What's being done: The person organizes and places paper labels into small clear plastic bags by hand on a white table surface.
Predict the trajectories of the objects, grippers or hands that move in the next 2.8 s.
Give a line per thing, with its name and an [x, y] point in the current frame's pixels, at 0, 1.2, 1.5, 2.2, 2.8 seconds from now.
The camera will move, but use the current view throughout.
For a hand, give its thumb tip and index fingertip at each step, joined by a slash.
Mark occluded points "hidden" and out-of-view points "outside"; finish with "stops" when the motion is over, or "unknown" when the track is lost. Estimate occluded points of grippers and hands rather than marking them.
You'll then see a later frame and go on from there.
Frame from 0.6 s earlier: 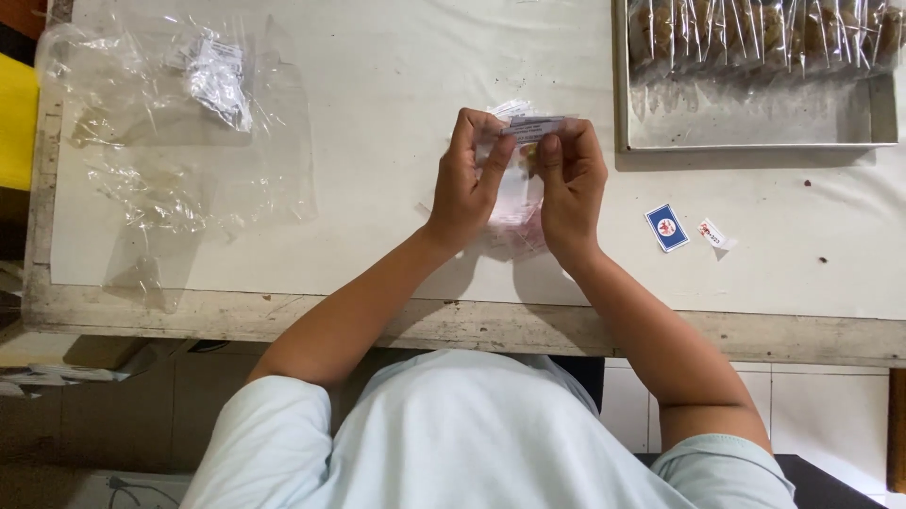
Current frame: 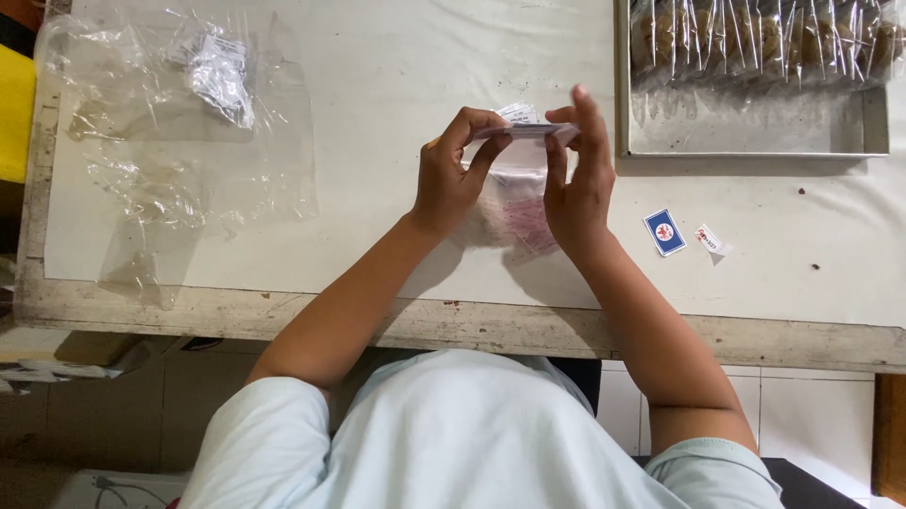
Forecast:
left hand: [505, 136]/[502, 132] [512, 145]/[488, 84] [516, 148]/[495, 96] [507, 151]/[514, 125] [504, 139]/[512, 135]
right hand: [559, 136]/[580, 93] [549, 135]/[549, 135] [551, 142]/[550, 145] [548, 134]/[543, 131] [555, 140]/[535, 141]

